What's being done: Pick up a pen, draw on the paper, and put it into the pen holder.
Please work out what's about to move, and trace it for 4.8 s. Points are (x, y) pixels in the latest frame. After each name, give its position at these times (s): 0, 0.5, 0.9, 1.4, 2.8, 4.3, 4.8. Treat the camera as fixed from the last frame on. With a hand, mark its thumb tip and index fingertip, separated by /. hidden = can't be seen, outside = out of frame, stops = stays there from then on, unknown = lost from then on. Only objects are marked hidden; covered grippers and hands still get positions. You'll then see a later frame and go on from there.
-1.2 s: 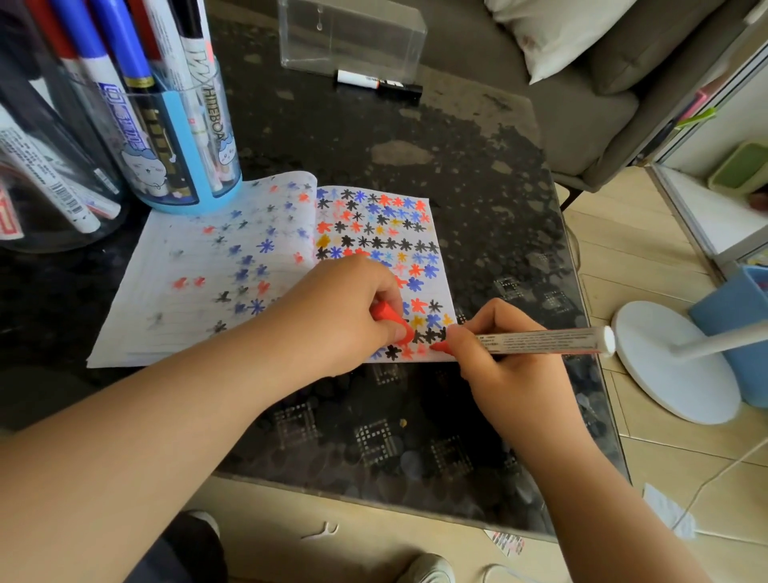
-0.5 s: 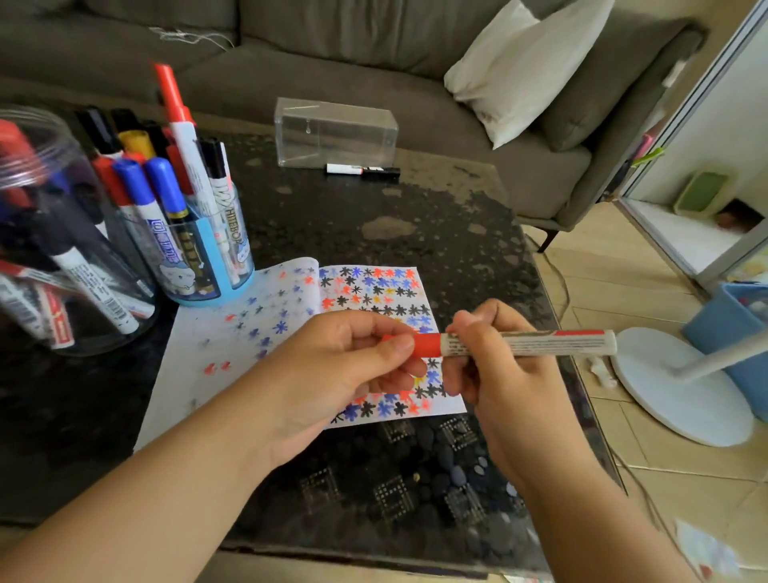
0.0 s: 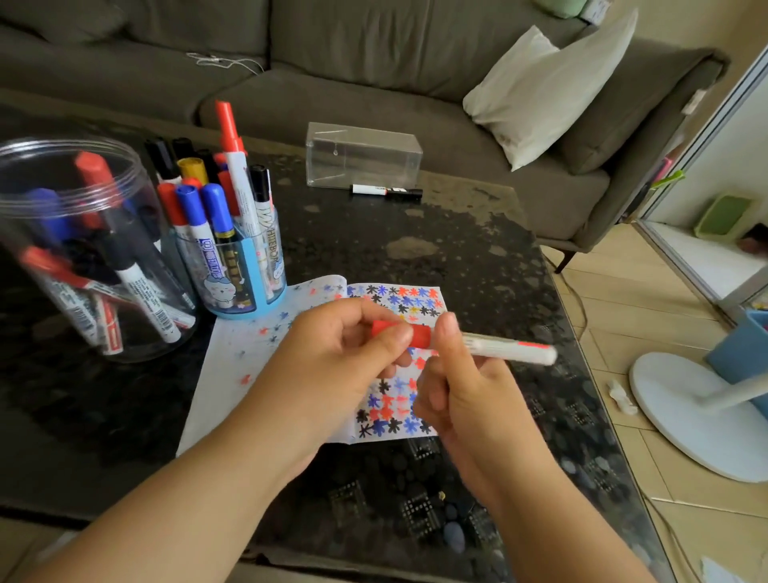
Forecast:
white marker with red tip: (470, 344) (250, 368) (37, 101) (87, 223) stops
black and white marker: (386, 192) (386, 192) (386, 192) (386, 192) (386, 192) (488, 301) (495, 465)
red marker cap: (406, 334) (226, 302) outside (52, 179) stops
black marker cap: (412, 195) (412, 195) (412, 195) (412, 195) (412, 195) (537, 262) (457, 357)
left hand: (407, 326)/(412, 327) (239, 280)/(258, 278) outside (32, 237)/(29, 227) (395, 235)/(398, 222) (469, 234)/(472, 236) (433, 341)/(471, 360)
right hand: (439, 318)/(420, 368) (231, 358)/(224, 320) (46, 59)/outside (89, 139)/(88, 136) (423, 206)/(425, 192) (510, 270)/(494, 271) (471, 376)/(433, 408)

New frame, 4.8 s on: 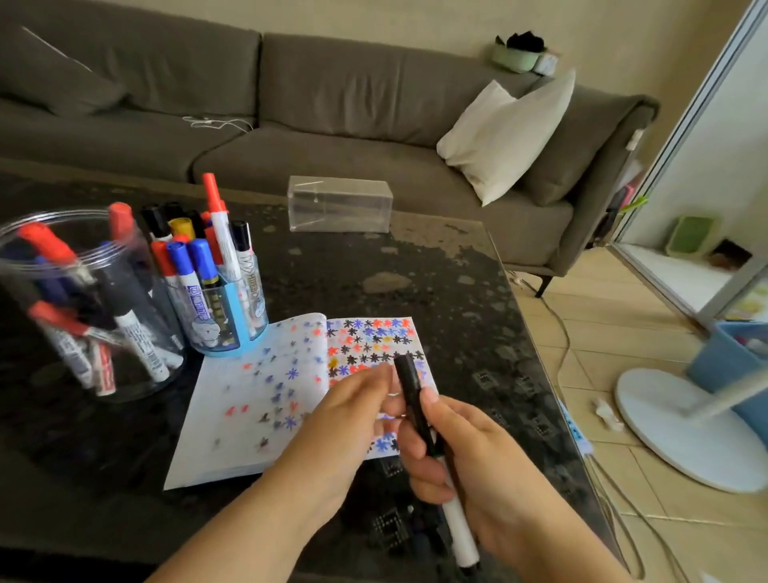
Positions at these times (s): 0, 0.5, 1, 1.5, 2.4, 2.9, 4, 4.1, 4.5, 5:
black and white marker: (439, 466) (409, 446) (413, 440) (495, 411) (503, 432) (509, 431) (513, 385) (513, 383) (499, 384) (438, 383)
black marker cap: (407, 375) (386, 371) (350, 358) (372, 390) (402, 424) (403, 423) (417, 405) (418, 403) (425, 415) (373, 401)
left hand: (389, 363)/(424, 377) (385, 361)/(410, 376) (356, 337)/(375, 355) (396, 397)/(389, 387) (427, 429)/(422, 410) (424, 428)/(419, 410) (412, 412)/(421, 405) (411, 409)/(421, 402) (413, 411)/(430, 418) (375, 390)/(389, 404)
right hand: (417, 389)/(386, 420) (390, 377)/(385, 435) (384, 421)/(388, 458) (464, 410)/(436, 393) (439, 420)/(455, 440) (442, 424)/(458, 445) (484, 368)/(500, 399) (482, 365)/(500, 397) (466, 372)/(486, 401) (404, 365)/(415, 397)

